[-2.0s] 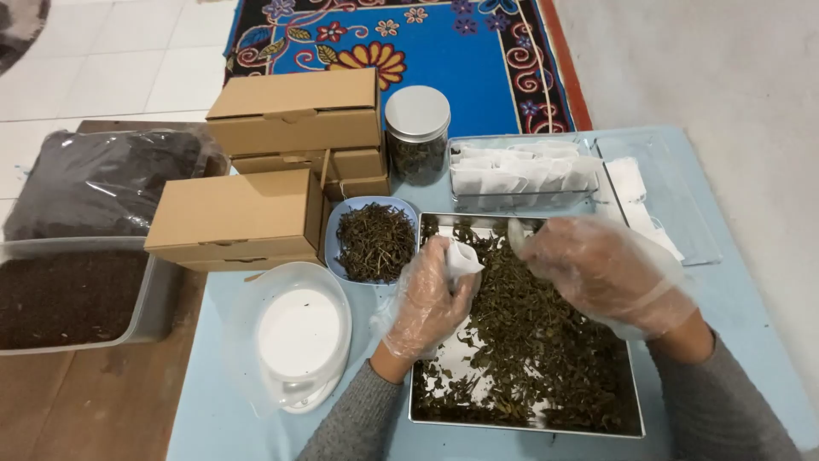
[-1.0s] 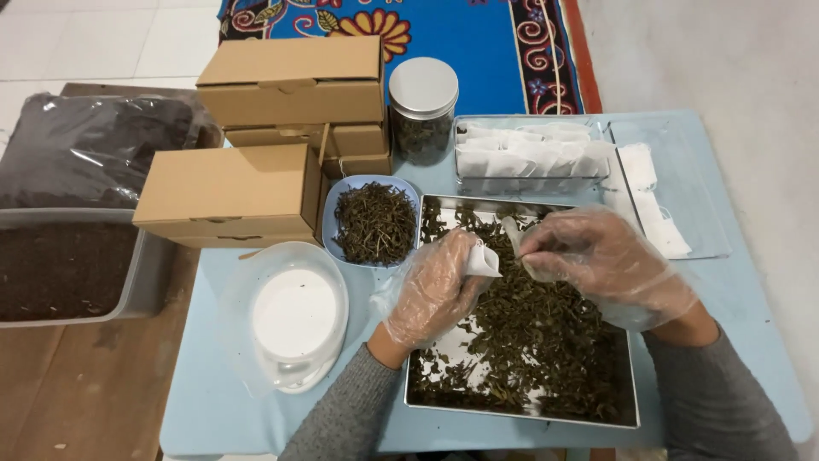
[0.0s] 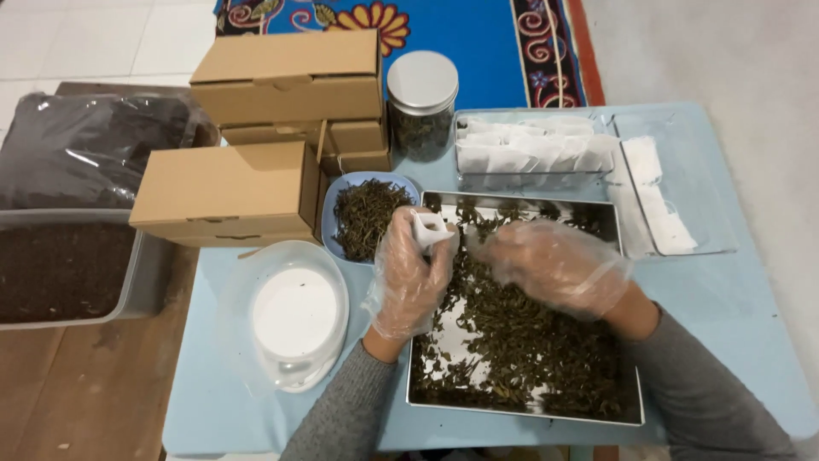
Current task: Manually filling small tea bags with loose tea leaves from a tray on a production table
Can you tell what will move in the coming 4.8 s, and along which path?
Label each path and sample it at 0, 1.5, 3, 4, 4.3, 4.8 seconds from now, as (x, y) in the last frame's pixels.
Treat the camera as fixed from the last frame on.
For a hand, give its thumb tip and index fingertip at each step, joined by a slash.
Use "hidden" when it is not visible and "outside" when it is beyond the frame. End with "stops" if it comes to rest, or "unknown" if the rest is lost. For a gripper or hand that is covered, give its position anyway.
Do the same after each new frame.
small white tea bag: (431, 230) (478, 254) (451, 254) (430, 255) (454, 261) (473, 266)
left hand: (449, 228)/(434, 219) (494, 261)/(481, 245) (493, 252)/(466, 253) (437, 232)/(455, 239) (478, 258)/(466, 255) (490, 272)/(463, 247)
right hand: (495, 267)/(498, 273) (513, 254)/(495, 260) (555, 275)/(547, 264) (519, 280)/(519, 284) (512, 225)/(517, 230) (512, 243)/(510, 238)

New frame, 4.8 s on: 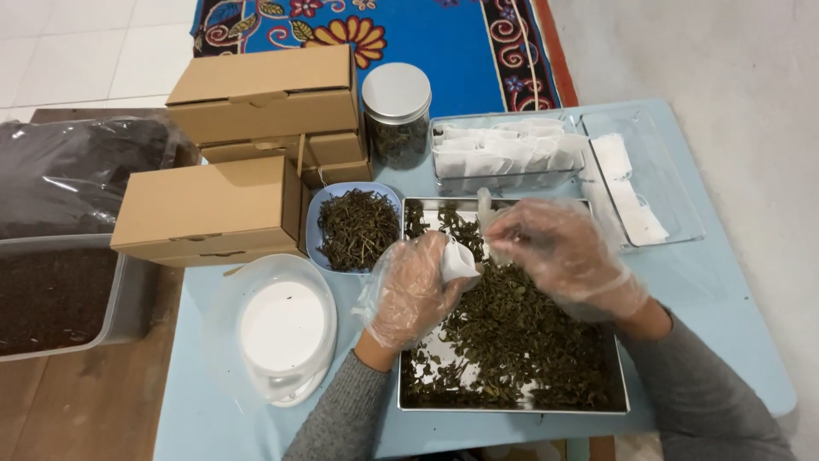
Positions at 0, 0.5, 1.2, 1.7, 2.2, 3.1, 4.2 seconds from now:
small white tea bag: (457, 262) (481, 262) (471, 248) (435, 239) (438, 241) (463, 256) (450, 247)
left hand: (473, 267)/(446, 244) (471, 249)/(463, 241) (454, 244)/(451, 240) (463, 242)/(449, 232) (457, 243)/(442, 231) (473, 259)/(465, 252) (472, 256)/(452, 242)
right hand: (491, 237)/(489, 233) (499, 228)/(501, 231) (481, 252)/(488, 252) (500, 228)/(493, 229) (496, 243)/(492, 241) (487, 263)/(480, 244) (519, 290)/(514, 284)

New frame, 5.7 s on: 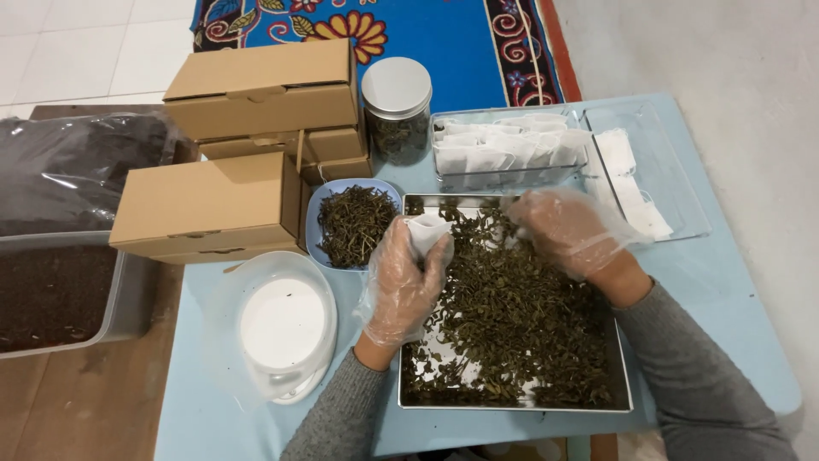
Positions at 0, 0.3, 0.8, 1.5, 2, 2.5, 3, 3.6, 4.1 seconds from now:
small white tea bag: (427, 234) (428, 236) (423, 232) (410, 229) (415, 230) (419, 231) (460, 251) stops
left hand: (444, 236)/(432, 228) (445, 237)/(431, 229) (439, 232)/(429, 227) (429, 227)/(416, 226) (431, 228)/(417, 227) (433, 231)/(423, 225) (463, 249)/(453, 242) (463, 260)/(457, 251) (471, 257)/(461, 249)
right hand: (494, 246)/(503, 247) (495, 254)/(501, 252) (501, 268)/(491, 262) (479, 295)/(470, 286) (485, 268)/(487, 270) (498, 251)/(494, 259) (501, 246)/(493, 249) (502, 246)/(484, 246) (493, 254)/(486, 249)

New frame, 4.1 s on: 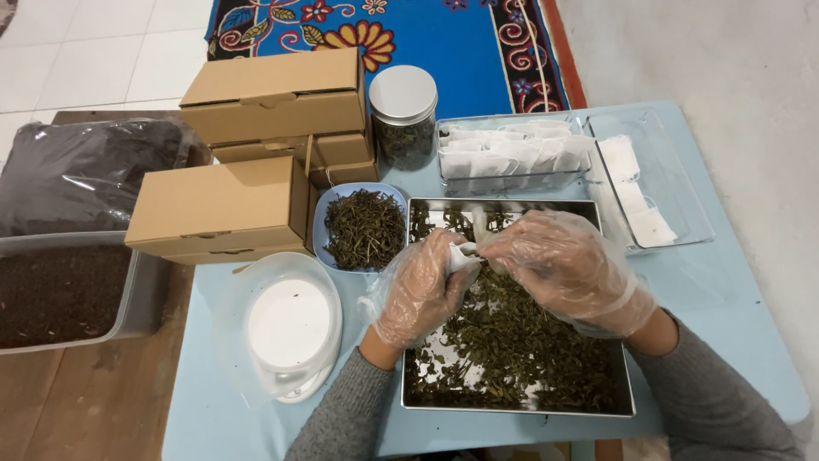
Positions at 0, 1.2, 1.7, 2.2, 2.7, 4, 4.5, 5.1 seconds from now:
small white tea bag: (462, 257) (469, 249) (467, 262) (462, 246) (428, 235) (461, 260) stops
left hand: (474, 259)/(464, 251) (481, 265)/(466, 242) (470, 257)/(466, 259) (464, 249)/(458, 235) (455, 240)/(420, 214) (474, 264)/(461, 251) (482, 272)/(470, 257) (479, 270)/(467, 255)
right hand: (496, 256)/(488, 251) (493, 244)/(495, 242) (481, 257)/(479, 262) (486, 245)/(480, 254) (465, 289)/(458, 284) (524, 252)/(512, 237) (500, 251)/(499, 247) (506, 243)/(505, 242)

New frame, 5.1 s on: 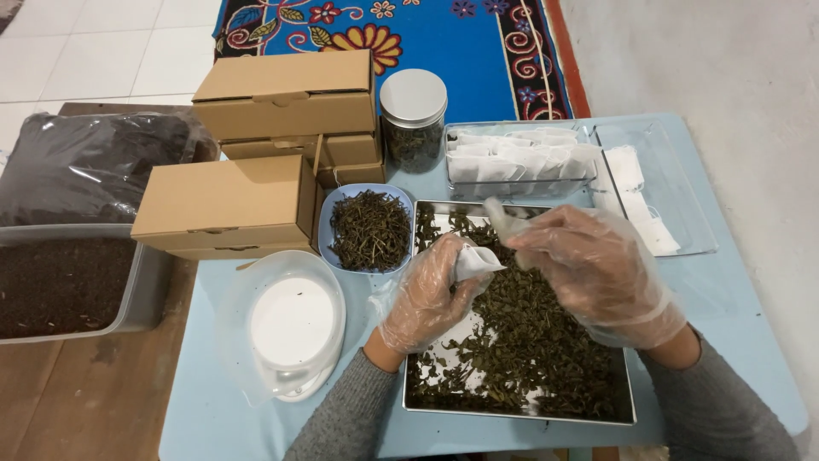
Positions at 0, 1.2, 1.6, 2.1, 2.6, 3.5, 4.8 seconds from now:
small white tea bag: (475, 262) (481, 255) (488, 262) (487, 269) (474, 269) (440, 238) (446, 242)
left hand: (487, 274)/(475, 258) (485, 267)/(478, 255) (484, 269)/(478, 264) (487, 268)/(478, 268) (480, 268)/(471, 268) (472, 254)/(450, 230) (460, 250)/(451, 245)
right hand: (515, 247)/(514, 246) (494, 256)/(502, 258) (495, 266)/(495, 257) (497, 256)/(497, 265) (488, 261)/(490, 265) (494, 300)/(472, 309) (504, 285)/(486, 288)

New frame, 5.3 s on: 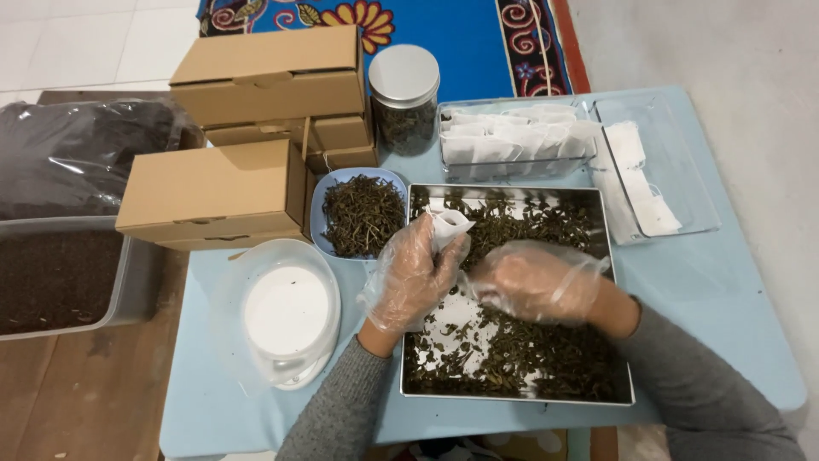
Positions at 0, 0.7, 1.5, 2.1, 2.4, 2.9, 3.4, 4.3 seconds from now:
small white tea bag: (448, 227) (471, 248) (472, 255) (445, 222) (447, 223) (455, 225) (477, 246) (483, 244)
left hand: (460, 242)/(447, 237) (467, 251)/(462, 242) (491, 266)/(482, 248) (458, 233)/(445, 250) (457, 236)/(445, 236) (458, 239)/(452, 230) (482, 260)/(480, 239) (489, 260)/(481, 247)
right hand: (480, 273)/(464, 275) (507, 237)/(506, 234) (493, 251)/(489, 260) (594, 255)/(490, 263) (597, 267)/(489, 254) (498, 297)/(480, 297) (525, 230)/(518, 221) (494, 241)/(497, 237)

